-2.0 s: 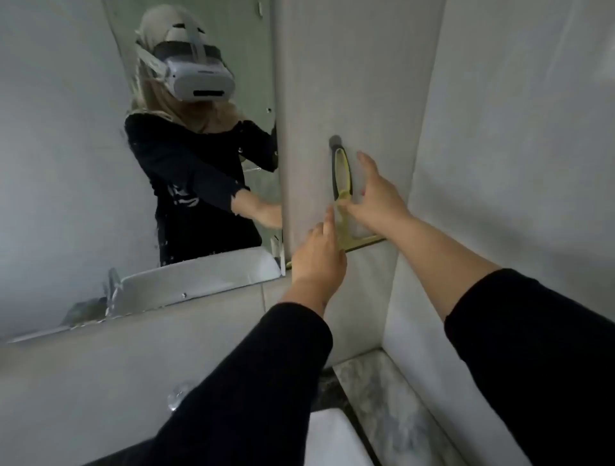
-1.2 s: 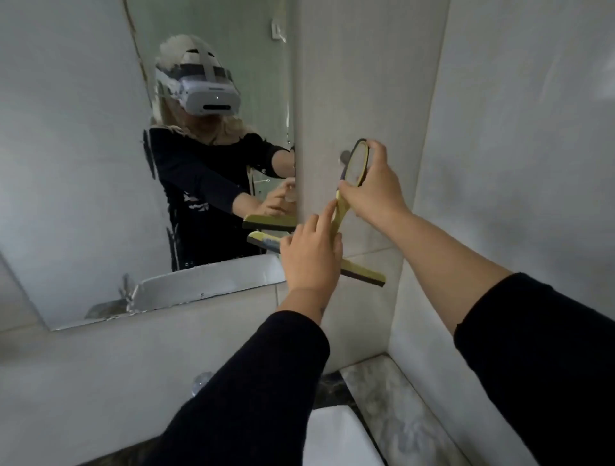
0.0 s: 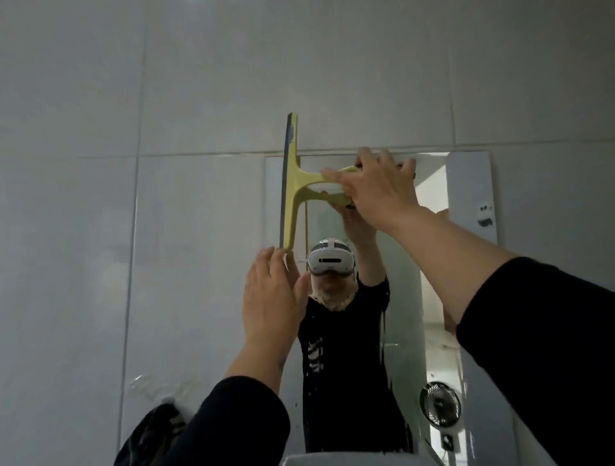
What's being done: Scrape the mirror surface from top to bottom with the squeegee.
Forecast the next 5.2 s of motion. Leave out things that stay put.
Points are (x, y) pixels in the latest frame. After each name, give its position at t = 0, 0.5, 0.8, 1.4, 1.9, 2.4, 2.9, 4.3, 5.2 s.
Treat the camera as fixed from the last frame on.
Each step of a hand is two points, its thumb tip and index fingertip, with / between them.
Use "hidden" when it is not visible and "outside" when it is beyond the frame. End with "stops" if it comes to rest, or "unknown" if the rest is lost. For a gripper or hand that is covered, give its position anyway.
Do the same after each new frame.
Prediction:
yellow squeegee: (309, 179) (312, 170) (377, 169) (451, 195) (367, 226) (332, 234) (420, 237) (339, 299) (461, 322)
left hand: (306, 272)/(283, 252) (326, 275)/(283, 238) (324, 276)/(283, 240) (325, 279)/(284, 243) (309, 305)/(252, 276) (308, 312)/(252, 281) (307, 313)/(253, 282) (305, 333)/(262, 281) (340, 350)/(311, 299)
right hand: (345, 178)/(321, 161) (349, 176)/(322, 157) (418, 183)/(387, 160) (452, 225)/(454, 190) (358, 254)/(373, 220) (361, 257)/(335, 224) (439, 260)/(423, 230) (369, 328)/(340, 292) (481, 348)/(459, 317)

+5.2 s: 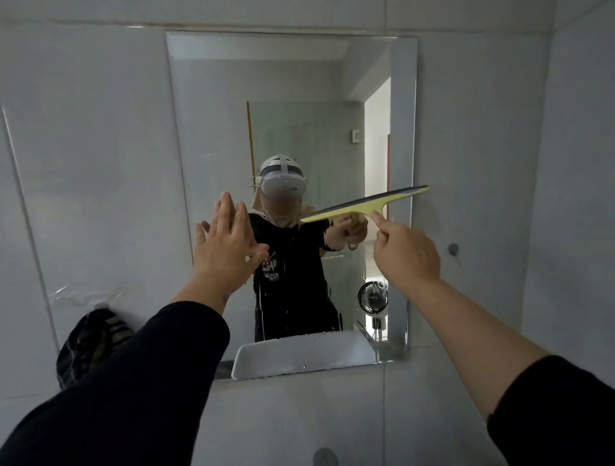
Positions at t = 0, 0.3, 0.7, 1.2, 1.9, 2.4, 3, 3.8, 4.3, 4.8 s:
yellow squeegee: (372, 209) (360, 235) (265, 248) (232, 257) (363, 237) (367, 284) (280, 297) (306, 320) (352, 321) (377, 345)
left hand: (268, 245)/(237, 201) (266, 241)/(237, 202) (227, 223)/(212, 192) (211, 244)/(193, 211) (279, 253)/(265, 215) (277, 255)/(264, 217) (239, 269)/(225, 234) (253, 303)/(223, 251) (280, 328)/(265, 279) (279, 330)/(263, 281)
right hand: (385, 230)/(371, 207) (367, 254)/(357, 231) (285, 270)/(263, 239) (266, 265)/(226, 248) (383, 254)/(362, 231) (374, 308)/(366, 279) (283, 333)/(277, 293) (335, 336)/(303, 312) (380, 339)/(350, 316) (387, 371)/(374, 342)

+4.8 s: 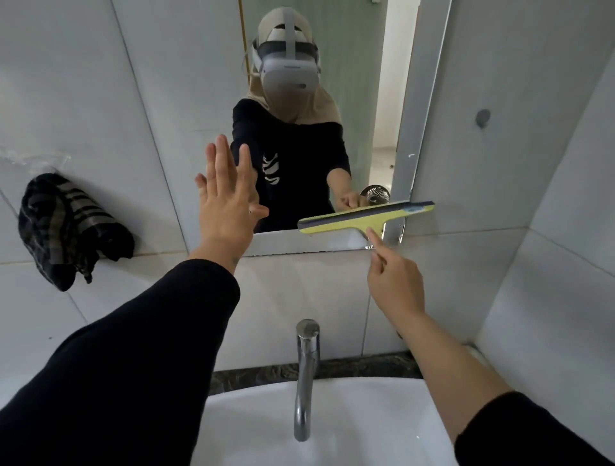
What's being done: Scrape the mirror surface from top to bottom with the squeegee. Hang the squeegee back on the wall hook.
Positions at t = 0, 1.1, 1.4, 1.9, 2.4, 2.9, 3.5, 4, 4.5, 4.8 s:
yellow squeegee: (371, 228) (220, 237) (234, 235) (289, 231) (329, 232) (358, 245) (387, 306) (456, 264) (488, 213) (481, 208)
left hand: (263, 210)/(241, 150) (202, 205)/(172, 146) (205, 209)/(173, 149) (240, 215)/(223, 155) (258, 218)/(248, 162) (261, 219)/(248, 163) (270, 221)/(253, 164) (428, 285)/(455, 245) (444, 251)/(471, 207) (449, 247)/(480, 188)
right hand: (377, 253)/(368, 225) (255, 263)/(222, 238) (268, 249)/(234, 227) (322, 248)/(289, 221) (352, 255)/(329, 227) (372, 266)/(356, 242) (400, 320)/(401, 296) (468, 260)/(473, 255) (515, 154)/(602, 100) (493, 154)/(522, 125)

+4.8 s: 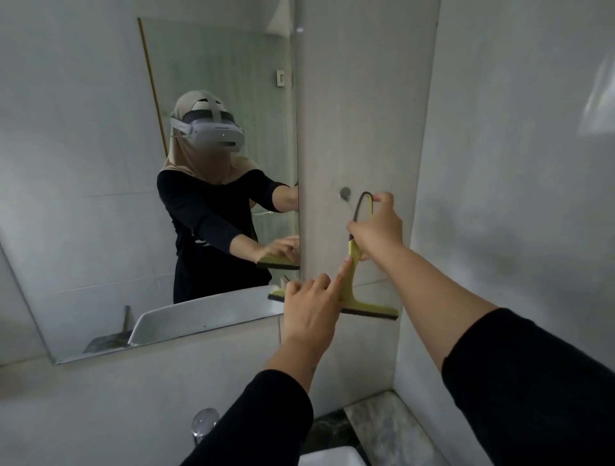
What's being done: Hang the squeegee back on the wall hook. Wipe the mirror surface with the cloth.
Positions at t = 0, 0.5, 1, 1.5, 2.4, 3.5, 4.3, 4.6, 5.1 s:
yellow squeegee: (351, 271) (353, 270) (349, 265) (350, 222) stops
left hand: (334, 307)/(346, 254) (330, 299)/(345, 255) (327, 298)/(340, 250) (277, 288)/(291, 276) outside outside outside (43, 121)/outside (45, 127)/outside
right hand: (352, 225)/(370, 200) (346, 233)/(358, 209) (341, 226)/(352, 199) (313, 258)/(318, 236) outside outside outside outside outside

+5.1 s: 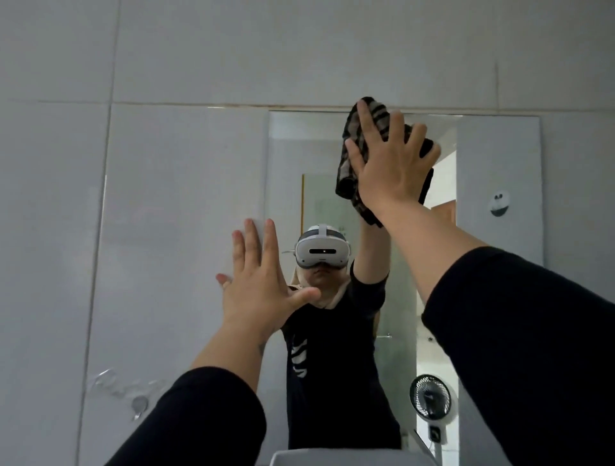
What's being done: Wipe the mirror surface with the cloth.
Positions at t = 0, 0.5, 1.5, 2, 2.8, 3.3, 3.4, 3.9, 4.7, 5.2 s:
dark striped cloth: (382, 161) (481, 156) (328, 192) (382, 231) (524, 283) (384, 282) (344, 289) (319, 329) (534, 406) (351, 398)
left hand: (323, 289)/(266, 217) (325, 291)/(267, 215) (323, 290)/(265, 218) (326, 291)/(266, 217) (287, 381)/(245, 326) (287, 381)/(249, 327) (287, 382)/(249, 328) (289, 382)/(248, 329) (287, 383)/(249, 328) (271, 436)/(228, 380)
right hand: (354, 139)/(367, 101) (464, 130)/(490, 97) (293, 184)/(302, 143) (342, 228)/(348, 188) (503, 259)/(529, 228) (348, 269)/(363, 231) (305, 279)/(315, 236) (285, 325)/(287, 279) (512, 379)/(541, 349) (313, 383)/(323, 337)

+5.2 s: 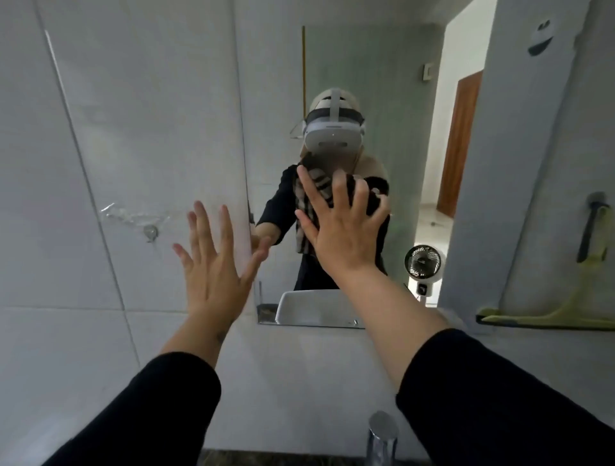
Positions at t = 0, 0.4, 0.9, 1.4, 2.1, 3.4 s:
dark striped cloth: (334, 209) (274, 254) (412, 287) (458, 327) (314, 320) (170, 269)
left hand: (265, 249)/(222, 206) (280, 319)/(248, 278) (276, 319)/(250, 278) (279, 319)/(250, 280) (257, 337)/(246, 297) (127, 243)/(140, 225)
right hand: (302, 207)/(310, 163) (250, 268)/(238, 229) (380, 284)/(401, 248) (432, 322)/(461, 293) (292, 323)/(277, 300) (176, 238)/(166, 225)

